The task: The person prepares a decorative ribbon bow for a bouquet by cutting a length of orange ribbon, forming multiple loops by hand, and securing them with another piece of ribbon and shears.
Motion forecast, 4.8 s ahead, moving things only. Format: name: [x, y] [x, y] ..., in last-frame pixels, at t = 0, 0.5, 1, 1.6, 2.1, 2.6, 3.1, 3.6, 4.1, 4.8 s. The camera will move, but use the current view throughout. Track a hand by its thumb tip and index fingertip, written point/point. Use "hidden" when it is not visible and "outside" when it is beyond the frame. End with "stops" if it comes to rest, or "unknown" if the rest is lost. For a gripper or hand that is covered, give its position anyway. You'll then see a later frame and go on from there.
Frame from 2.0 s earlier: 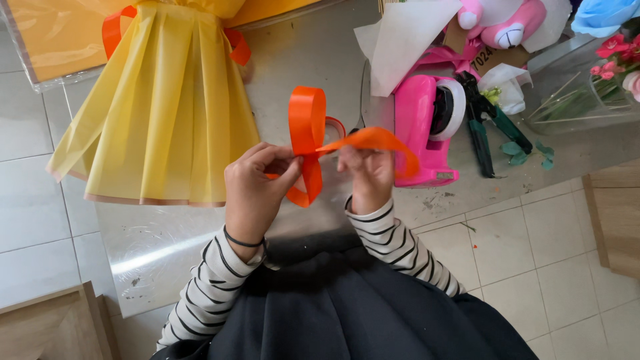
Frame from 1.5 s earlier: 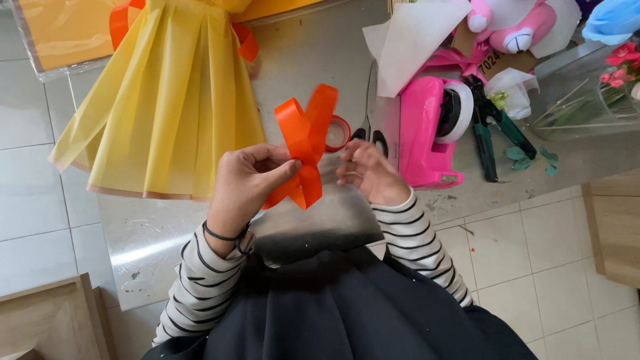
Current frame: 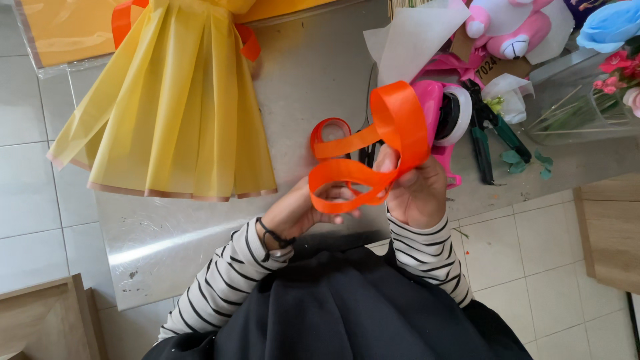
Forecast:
orange ribbon bow: [385, 158] [379, 209] [350, 185] [345, 176] [345, 171] [345, 160] [342, 160] [342, 160] [342, 165] [340, 172]
left hand: [341, 177]/[362, 189] [326, 175]/[318, 167] [354, 195]/[351, 154] [356, 200]/[341, 143] [357, 200]/[344, 144] [334, 164]/[339, 176] [339, 173]/[339, 167] [341, 169]/[337, 161] [353, 176]/[343, 169] [328, 161]/[336, 162]
right hand: [408, 179]/[401, 170] [404, 237]/[393, 224] [359, 193]/[357, 189] [350, 176]/[353, 181] [352, 170]/[357, 177] [348, 166]/[355, 174] [345, 164]/[355, 171] [349, 160]/[356, 164] [347, 163]/[353, 167] [352, 178]/[353, 165]

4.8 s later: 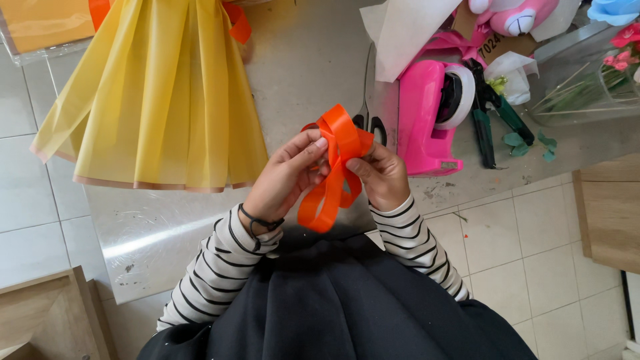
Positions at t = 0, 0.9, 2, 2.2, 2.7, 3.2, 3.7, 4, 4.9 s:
orange ribbon bow: [337, 160] [339, 165] [331, 156] [330, 158] [334, 151] [355, 157] [336, 167] [367, 146] [342, 133]
left hand: [324, 149]/[333, 150] [329, 161]/[325, 153] [329, 165]/[332, 132] [328, 165]/[321, 134] [322, 142]/[326, 131] [359, 179]/[345, 130] [372, 174]/[411, 146] [366, 111]/[420, 74] [356, 143]/[330, 101]
right hand: [349, 166]/[350, 153] [338, 178]/[342, 169] [334, 165]/[336, 161] [336, 164]/[340, 160] [340, 157]/[345, 154] [352, 165]/[351, 155] [386, 176]/[373, 137] [411, 155]/[401, 162] [357, 142]/[359, 142]

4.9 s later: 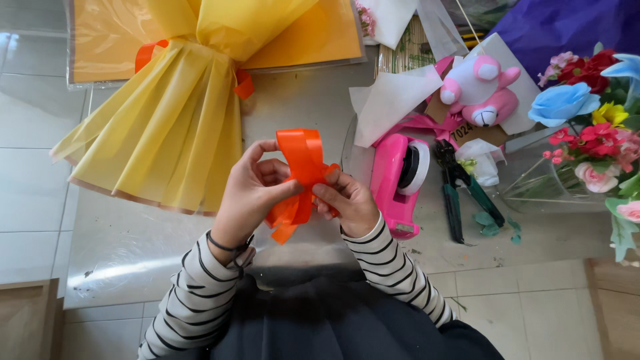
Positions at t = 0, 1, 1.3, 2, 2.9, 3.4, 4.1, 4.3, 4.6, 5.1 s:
orange ribbon bow: [301, 182] [314, 179] [323, 185] [338, 198] [310, 182] [320, 184] [304, 157] [288, 119] [295, 97] [309, 93]
black-handled scissors: [338, 171] [338, 171] [338, 171] [338, 171] [338, 171] [338, 171] [338, 171] [338, 171] [345, 169] [350, 218]
left hand: [305, 191]/[291, 153] [310, 206]/[303, 172] [320, 216]/[313, 188] [314, 220]/[317, 205] [301, 199]/[300, 190] [299, 209]/[297, 193] [288, 179]/[280, 177] [284, 126]/[258, 135] [297, 97]/[270, 100] [318, 81]/[291, 81]
right hand: [317, 193]/[320, 194] [326, 204]/[329, 184] [330, 202]/[331, 186] [340, 212]/[350, 192] [345, 202]/[345, 193] [332, 204]/[337, 187] [342, 200]/[341, 187] [359, 197]/[363, 191] [344, 196]/[348, 181] [360, 261]/[361, 219]

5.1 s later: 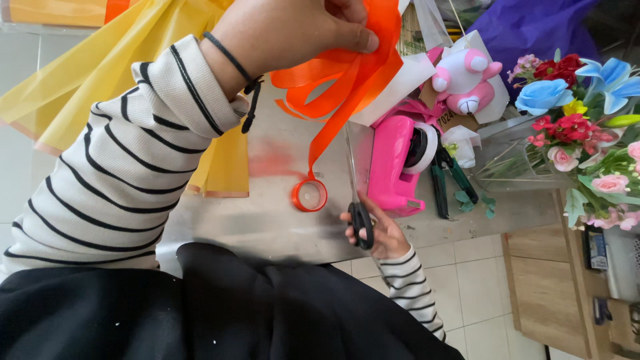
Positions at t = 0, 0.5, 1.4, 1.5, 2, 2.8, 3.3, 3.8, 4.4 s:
orange ribbon bow: [360, 60] [365, 63] [377, 62] [373, 62] [385, 69] [383, 64] [402, 128] [421, 136] [358, 151]
black-handled scissors: [356, 198] [372, 212] [362, 214] [367, 217] [347, 197] [353, 189] [348, 199] stops
left hand: [372, 49]/[343, 45] [378, 55]/[348, 51] [393, 53]/[367, 48] [389, 51]/[352, 44] [407, 56]/[374, 50] [404, 50]/[371, 39] [406, 121]/[370, 108] [372, 153]/[376, 176] [381, 158]/[388, 171]
right hand: [365, 240]/[361, 200] [383, 255]/[366, 222] [376, 257]/[383, 220] [381, 262]/[392, 226] [361, 236]/[364, 202] [352, 216]/[365, 191] [358, 206]/[378, 152] [439, 194]/[485, 140] [372, 172]/[391, 172]

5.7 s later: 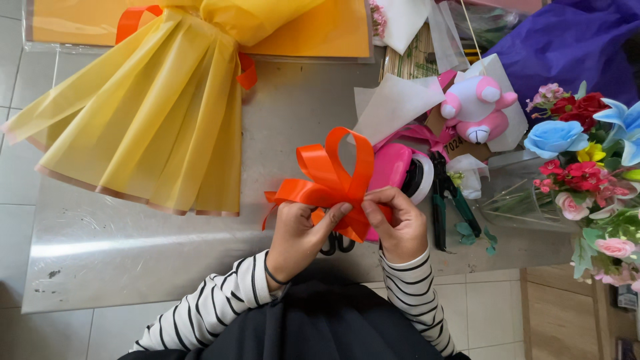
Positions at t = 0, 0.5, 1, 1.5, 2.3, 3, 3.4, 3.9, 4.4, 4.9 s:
orange ribbon bow: [338, 192] [334, 196] [341, 201] [333, 205] [326, 208] [321, 203] [315, 204] [356, 195] [354, 228] [353, 198]
left hand: [347, 210]/[344, 208] [349, 214]/[332, 232] [357, 227]/[354, 219] [346, 222]/[342, 211] [348, 214]/[338, 207] [341, 217]/[327, 208] [338, 213]/[319, 202] [332, 269]/[343, 260] [370, 233]/[358, 230] [332, 205]/[339, 218]
right hand: [366, 208]/[366, 208] [362, 216]/[361, 218] [368, 215]/[371, 217] [356, 218]/[359, 219] [345, 220]/[348, 224] [345, 214]/[344, 220] [343, 214]/[342, 219] [381, 197]/[380, 199] [371, 240]/[373, 230] [388, 234]/[412, 141]

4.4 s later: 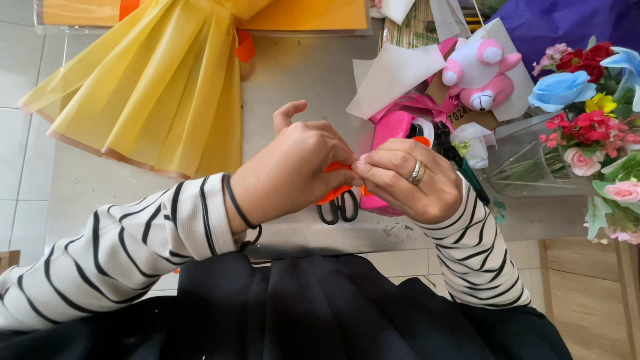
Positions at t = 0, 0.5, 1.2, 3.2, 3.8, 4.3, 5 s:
orange ribbon bow: [345, 175] [347, 154] [280, 150] [301, 46] outside outside outside
black-handled scissors: [337, 195] [337, 195] [337, 195] [337, 195] [335, 183] [354, 179] [330, 135]
left hand: [363, 183]/[352, 183] [326, 161]/[334, 175] [283, 159]/[277, 161] [281, 46]/[289, 37] outside outside outside
right hand: [360, 181]/[362, 170] [380, 181]/[402, 88] [369, 110]/[363, 80] [337, 159]/[354, 135] [329, 222]/[344, 189] [319, 210]/[336, 186] [336, 173]/[343, 153]

